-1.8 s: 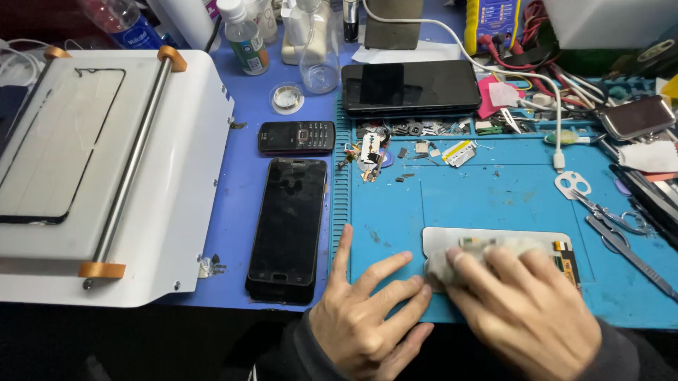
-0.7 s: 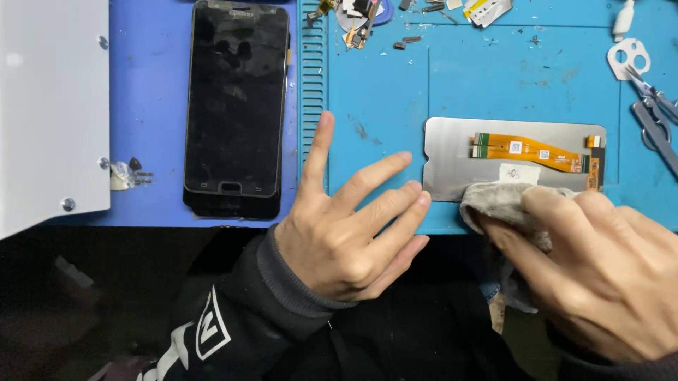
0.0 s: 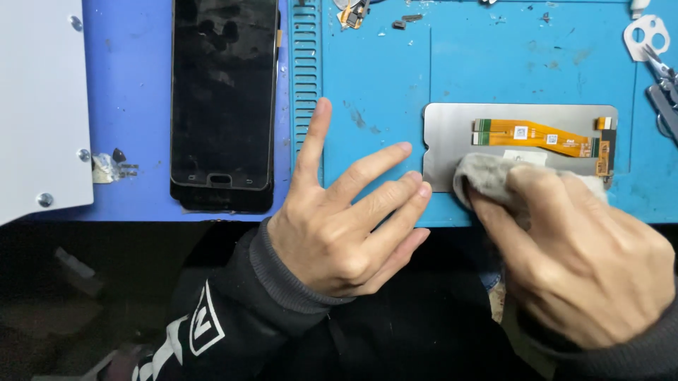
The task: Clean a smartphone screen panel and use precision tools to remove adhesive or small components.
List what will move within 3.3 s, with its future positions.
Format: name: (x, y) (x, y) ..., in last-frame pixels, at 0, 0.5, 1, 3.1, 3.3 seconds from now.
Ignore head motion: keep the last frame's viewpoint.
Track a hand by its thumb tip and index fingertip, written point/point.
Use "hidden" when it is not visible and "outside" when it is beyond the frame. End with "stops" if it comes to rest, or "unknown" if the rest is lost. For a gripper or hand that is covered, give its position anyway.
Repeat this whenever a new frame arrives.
phone screen panel with orange flex cable: (519, 147) (516, 148) (518, 148) (496, 164) (505, 164)
grey cleaning cloth: (503, 180) (508, 174) (505, 196) (529, 142) (573, 159)
left hand: (419, 232)/(419, 190) (416, 230)/(417, 189) (414, 230)/(419, 190) (607, 246)/(621, 190) (604, 241)/(618, 186)
right hand: (513, 241)/(477, 191) (528, 240)/(489, 178) (524, 248)/(484, 190) (552, 201)/(525, 150) (575, 203)/(558, 167)

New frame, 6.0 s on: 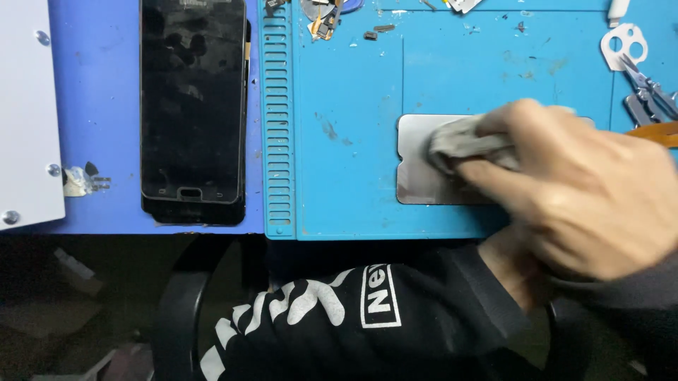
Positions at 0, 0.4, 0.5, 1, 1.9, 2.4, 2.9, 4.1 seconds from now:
phone screen panel with orange flex cable: (489, 160) (490, 159) (494, 160) (500, 156) (499, 155) (500, 167) (478, 164) (474, 176)
grey cleaning cloth: (471, 144) (493, 145) (533, 151) (486, 175) (504, 158) (635, 65) (609, 172) (503, 139)
left hand: (441, 163)/(447, 135) (441, 165)/(446, 137) (440, 165)/(445, 136) (434, 161)/(439, 132) (437, 161)/(443, 133) (579, 241)/(603, 191) (586, 257)/(606, 215) (562, 270)/(586, 226)
right hand: (518, 206)/(473, 162) (570, 201)/(524, 153) (581, 202)/(525, 159) (535, 237)/(479, 190) (538, 201)/(498, 168) (554, 156)/(559, 128) (620, 186)/(613, 167) (547, 194)/(526, 146)

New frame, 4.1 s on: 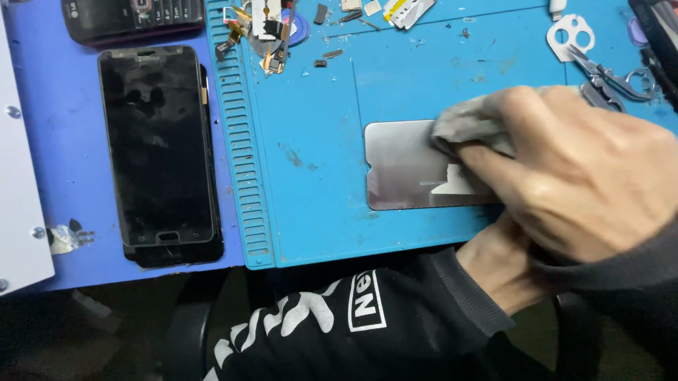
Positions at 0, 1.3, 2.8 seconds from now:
phone screen panel with orange flex cable: (456, 164) (514, 164) (508, 212)
grey cleaning cloth: (475, 125) outside outside
left hand: (555, 248)/(572, 200) (498, 221)/(497, 102) (555, 266)/(549, 81)
right hand: (526, 174)/(498, 129) (621, 193)/(641, 174) (568, 222)/(552, 210)

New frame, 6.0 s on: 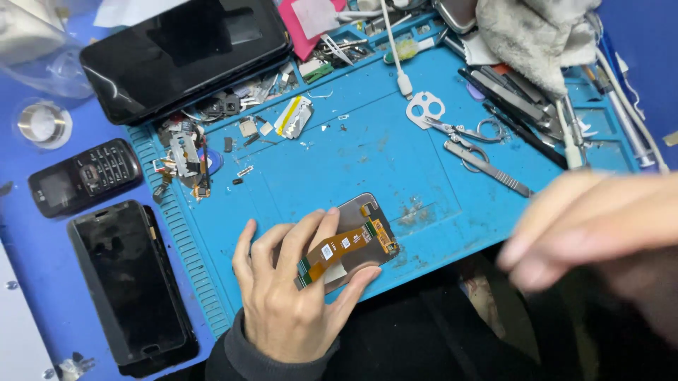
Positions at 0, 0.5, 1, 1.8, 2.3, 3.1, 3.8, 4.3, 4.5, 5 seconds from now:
phone screen panel with orange flex cable: (334, 250) (319, 237) (290, 270) (339, 219) (310, 206) (295, 207) (315, 194) (312, 214) (307, 212) (307, 205)
metal scalpel: (489, 170) (489, 170) (502, 154) (512, 111) (488, 108) (428, 45) (463, 62) (420, 65) (386, 73) (377, 106)
left hand: (372, 273)/(330, 216) (362, 261)/(325, 212) (374, 293)/(197, 195) (359, 240)/(314, 176) (340, 224)/(296, 161) (310, 261)/(197, 133) (307, 135)/(314, 116) (299, 157)/(300, 148) (297, 160)/(297, 148) (297, 165)/(300, 151)
right hand: (659, 255)/(575, 244) (554, 380)/outside (512, 175)/(520, 160) (526, 109)/(501, 113) (433, 114)/(451, 100) (361, 101)/(368, 80) (373, 111)/(381, 93) (379, 83)/(392, 49) (358, 90)/(373, 53) (388, 89)/(389, 78)

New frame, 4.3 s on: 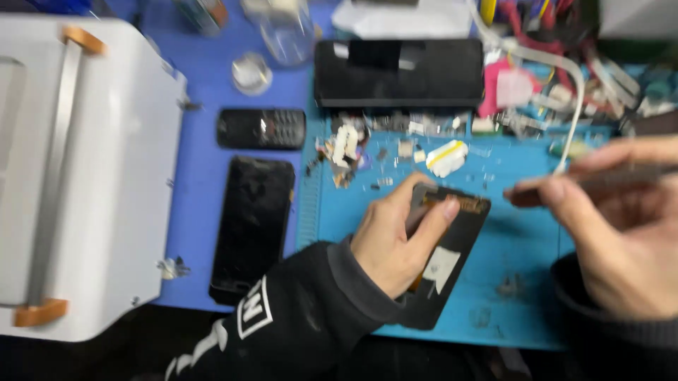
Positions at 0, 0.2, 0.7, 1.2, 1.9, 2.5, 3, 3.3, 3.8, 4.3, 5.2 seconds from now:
phone screen panel with orange flex cable: (440, 257) (441, 253) (451, 249) (454, 250) (456, 254) (453, 254) (463, 252) (457, 254) stops
metal scalpel: (609, 182) (568, 174) (534, 194) (530, 194) (532, 203) (527, 204) (532, 193) (544, 208) (534, 206) stops
left hand: (455, 206)/(452, 199) (456, 209)/(453, 198) (462, 214)/(463, 203) (463, 216)/(458, 215) (466, 225)/(456, 221) (466, 226)/(444, 223) (474, 227)/(451, 220) (472, 226)/(447, 228) (475, 225)/(449, 223) (473, 227)/(448, 224) (469, 226)/(445, 230)
right hand: (556, 179)/(583, 157) (529, 176)/(558, 152) (553, 185)/(554, 175) (544, 184)/(549, 173) (541, 193)/(532, 204) (549, 193)/(559, 178) (540, 189)/(515, 209) (561, 191)/(544, 206) (547, 191)/(535, 210) (545, 194)/(533, 198) (549, 194)/(531, 205)

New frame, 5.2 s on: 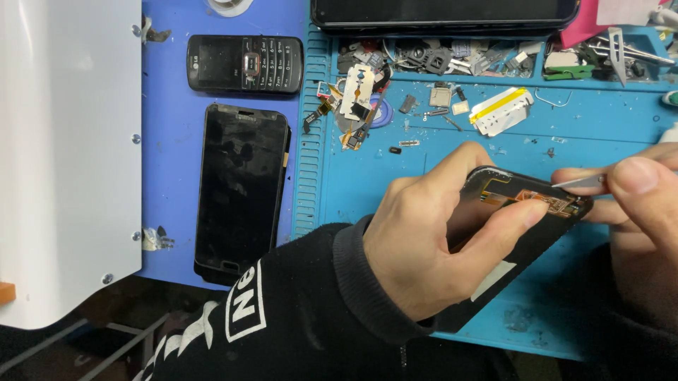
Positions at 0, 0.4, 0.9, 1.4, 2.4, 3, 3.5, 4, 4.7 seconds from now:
metal scalpel: (600, 180) (600, 183) (607, 179) (602, 202) (592, 240) stops
black tweezers: hidden hidden hidden hidden outside outside outside (626, 189) (627, 194)
left hand: (531, 215)/(493, 216) (535, 219)/(499, 210) (554, 232)/(506, 218) (537, 225)/(501, 215) (537, 218)/(508, 212) (534, 213)/(504, 201) (532, 212)/(522, 194) (521, 208)/(516, 190) (521, 211)/(519, 189)
right hand: (633, 163)/(597, 175) (622, 168)/(584, 185) (625, 170)/(573, 192) outside/(672, 146) outside outside (657, 143)/(632, 138) (648, 184)/(613, 180) (631, 187)/(613, 184)

